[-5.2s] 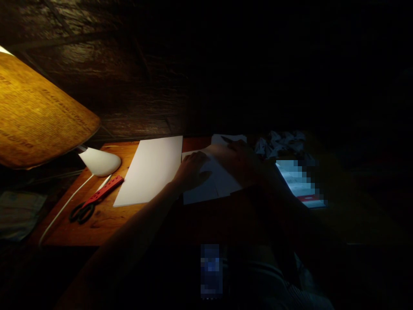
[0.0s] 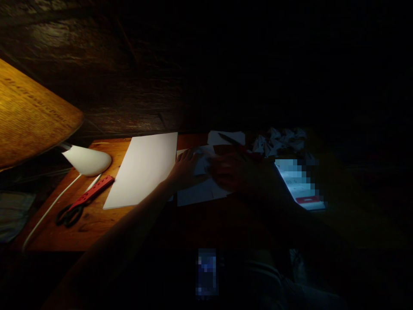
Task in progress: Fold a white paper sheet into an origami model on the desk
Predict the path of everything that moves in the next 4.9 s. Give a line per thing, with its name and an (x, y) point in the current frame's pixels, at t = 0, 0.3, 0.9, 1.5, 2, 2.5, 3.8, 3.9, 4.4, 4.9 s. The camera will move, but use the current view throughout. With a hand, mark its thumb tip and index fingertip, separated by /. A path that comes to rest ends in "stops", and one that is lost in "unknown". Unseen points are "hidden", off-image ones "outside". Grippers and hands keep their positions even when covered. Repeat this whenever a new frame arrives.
left hand: (206, 176)/(204, 156) (209, 176)/(213, 172) (210, 178)/(215, 181) (209, 177)/(214, 181) (210, 177)/(215, 179) (209, 177)/(214, 180) (217, 188)/(221, 179) (218, 187)/(222, 176) (219, 176)/(218, 169) (218, 175)/(217, 170)
right hand: (216, 179)/(211, 176) (220, 178)/(214, 171) (235, 187)/(222, 171) (236, 163)/(238, 163) (237, 163)/(237, 162) (245, 168)/(243, 166) (236, 180)/(229, 177) (236, 176)/(230, 176) (236, 172)/(231, 167) (239, 171)/(235, 164)

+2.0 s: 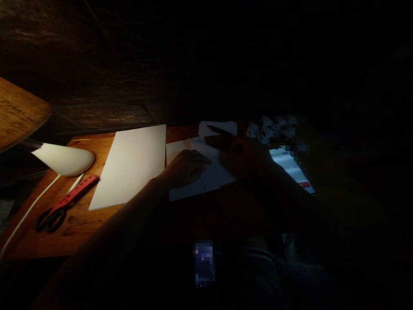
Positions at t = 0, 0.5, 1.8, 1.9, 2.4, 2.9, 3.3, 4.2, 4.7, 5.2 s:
left hand: (202, 170)/(208, 172) (201, 170)/(206, 173) (209, 180)/(213, 171) (210, 179)/(214, 168) (211, 168)/(211, 161) (211, 167)/(209, 162) (212, 167)/(212, 161) (209, 165)/(211, 151) (209, 165)/(216, 165) (207, 167)/(216, 168)
right hand: (229, 154)/(229, 153) (237, 158)/(236, 156) (229, 171)/(222, 168) (229, 166)/(222, 167) (229, 163)/(223, 159) (232, 162)/(228, 155) (232, 160)/(226, 152) (229, 158)/(224, 143) (225, 160)/(224, 143) unknown

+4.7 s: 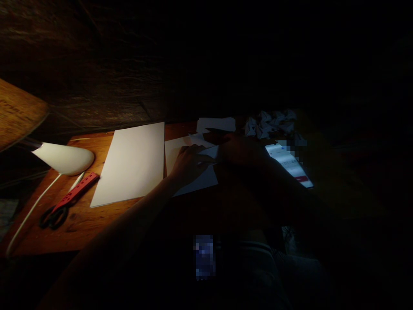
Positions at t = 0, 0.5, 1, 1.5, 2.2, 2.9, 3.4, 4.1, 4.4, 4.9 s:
creased white origami paper sheet: (203, 155) (204, 156) (204, 156) (203, 156) (203, 156) (205, 159) (195, 142) (211, 151) (208, 161) (210, 168)
left hand: (208, 162)/(214, 161) (206, 164)/(215, 164) (199, 166)/(209, 167) (193, 170)/(198, 172) (193, 171)/(195, 172) (187, 151)/(185, 129) (184, 141)/(178, 142) (190, 152)/(195, 139) (191, 154)/(193, 141) (191, 156)/(197, 138)

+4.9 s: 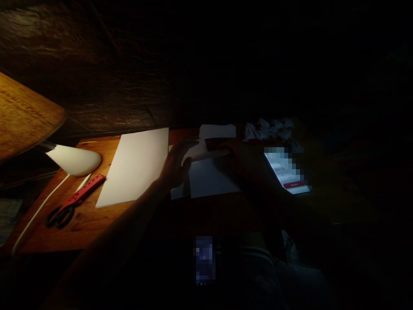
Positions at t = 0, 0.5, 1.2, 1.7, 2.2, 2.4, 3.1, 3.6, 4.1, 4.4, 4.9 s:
left hand: (193, 160)/(200, 143) (207, 181)/(213, 163) (203, 176)/(211, 158) (214, 183)/(212, 159) (218, 188)/(212, 156) (217, 187)/(213, 155) (215, 188)/(212, 155) (214, 188)/(212, 156) (213, 187)/(211, 157) (213, 188)/(211, 157) (210, 176)/(207, 153)
right hand: (227, 158)/(217, 151) (227, 151)/(217, 148) (211, 169)/(210, 157) (210, 171)/(208, 157) (212, 183)/(211, 151) (212, 183)/(211, 153) (211, 183)/(209, 152) (212, 183)/(209, 153) (213, 181)/(217, 157) (214, 181)/(222, 157) (210, 170)/(216, 152)

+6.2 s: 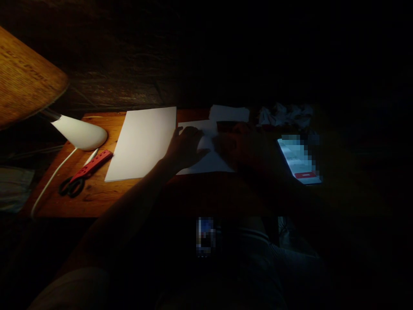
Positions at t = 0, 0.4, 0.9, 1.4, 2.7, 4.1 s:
left hand: (208, 150)/(205, 137) (206, 149)/(203, 136) (205, 148)/(199, 138) (205, 148)/(199, 133) (221, 165)/(220, 141) (222, 169)/(224, 143)
right hand: (218, 147)/(227, 138) (219, 147)/(232, 137) (218, 147)/(232, 137) (220, 147)/(233, 137) (219, 156)/(225, 132) (222, 162)/(224, 136)

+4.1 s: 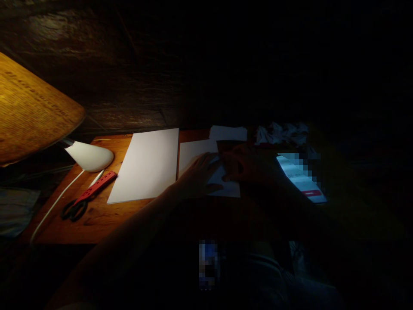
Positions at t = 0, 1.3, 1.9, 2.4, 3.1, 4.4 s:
left hand: (223, 188)/(225, 162) (221, 188)/(221, 164) (202, 164)/(200, 157) (206, 164)/(208, 151) (220, 183)/(221, 164) (206, 167)/(200, 162)
right hand: (223, 180)/(224, 154) (224, 178)/(232, 158) (227, 176)/(233, 160) (224, 175)/(235, 160) (222, 174)/(224, 159) (236, 166)/(239, 163)

